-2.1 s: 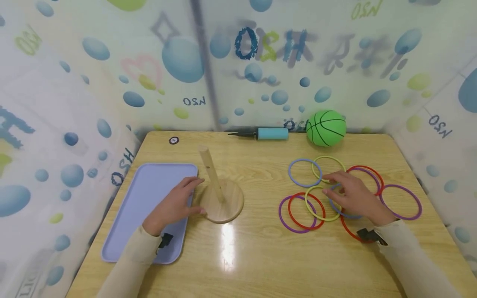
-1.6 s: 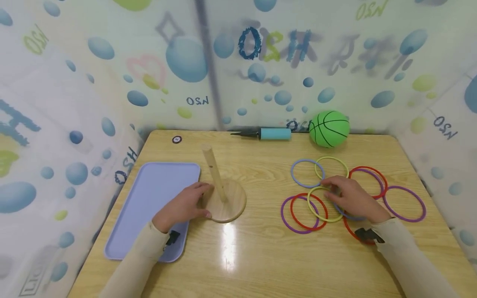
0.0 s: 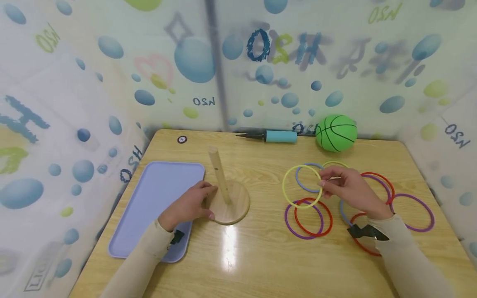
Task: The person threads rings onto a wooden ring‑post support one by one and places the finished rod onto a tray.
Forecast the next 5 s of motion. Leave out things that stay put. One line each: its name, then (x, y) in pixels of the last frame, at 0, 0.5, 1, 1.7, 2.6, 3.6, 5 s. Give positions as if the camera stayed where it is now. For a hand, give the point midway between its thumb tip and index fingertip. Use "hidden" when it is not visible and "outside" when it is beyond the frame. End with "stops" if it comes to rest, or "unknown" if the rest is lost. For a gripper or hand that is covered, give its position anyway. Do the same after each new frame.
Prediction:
yellow plastic ring: (303, 186) (289, 172) (266, 169) (226, 159) (233, 189) (240, 203) (246, 205)
right hand: (315, 181) (302, 169) (281, 165) (247, 156) (246, 182) (249, 194) (297, 191)

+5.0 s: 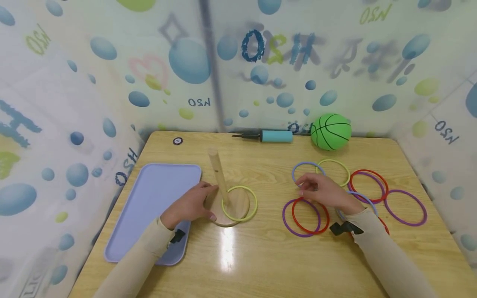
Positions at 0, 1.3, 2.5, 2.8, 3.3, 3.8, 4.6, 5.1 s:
red plastic ring: (310, 215) (308, 209) (271, 170) (256, 163) (230, 162) (234, 173) (242, 198) (244, 201)
right hand: (294, 189) (307, 194) (286, 159) (275, 154) (247, 152) (246, 163) (250, 186) (251, 191)

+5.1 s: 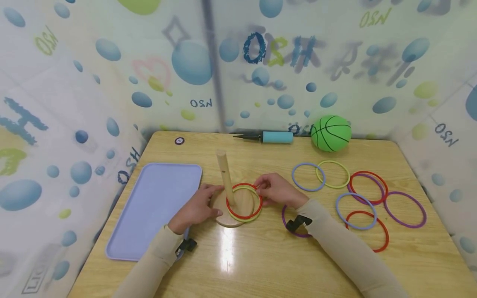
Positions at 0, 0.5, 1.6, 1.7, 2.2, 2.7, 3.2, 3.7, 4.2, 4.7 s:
purple plastic ring: (300, 219) (300, 219) (300, 219) (300, 219) (298, 216) (295, 213) (288, 202) (279, 195) (265, 185) (245, 164)
right hand: (251, 191) (255, 191) (297, 193) (298, 194) (299, 201) (297, 199) (296, 191) (289, 184) (279, 175) (263, 157)

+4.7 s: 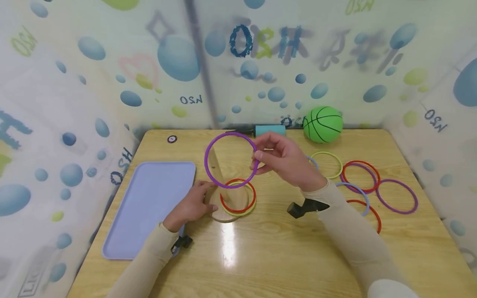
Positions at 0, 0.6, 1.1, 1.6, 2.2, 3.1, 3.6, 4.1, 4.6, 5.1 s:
purple plastic ring: (232, 160) (222, 166) (232, 179) (238, 193) stops
light blue plastic ring: (303, 169) (303, 169) (303, 169) (303, 169) (303, 169) (303, 169) (303, 169) (302, 169) (300, 168) (293, 163)
right hand: (250, 152) (236, 159) (243, 172) (246, 183) (247, 187) (276, 163) (299, 152) (305, 158) (306, 159) (301, 154)

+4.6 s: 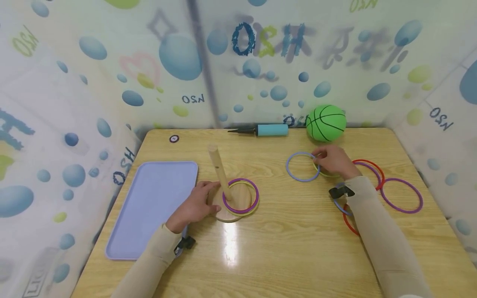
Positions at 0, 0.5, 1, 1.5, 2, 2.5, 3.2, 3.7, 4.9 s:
light blue plastic ring: (303, 167) (296, 162) (283, 158) (265, 151) (231, 151) (221, 167) (237, 189) (241, 194) (241, 195)
right hand: (309, 158) (304, 154) (293, 151) (278, 144) (248, 144) (234, 160) (246, 180) (249, 184) (272, 184)

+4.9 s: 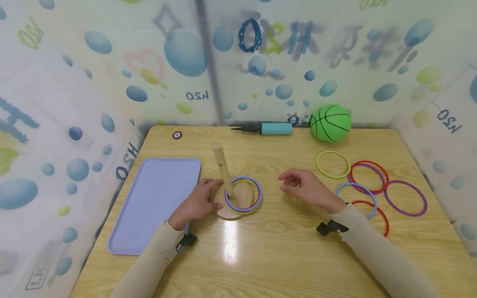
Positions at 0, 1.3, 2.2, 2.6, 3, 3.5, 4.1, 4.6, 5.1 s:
light blue plastic ring: (356, 201) (356, 201) (355, 201) (351, 195) (344, 182) (328, 166) (282, 159) (241, 154) (226, 164)
right hand: (276, 183) (361, 188) (363, 194) (361, 186) (356, 173) (339, 159) (298, 148) (256, 144) (240, 153)

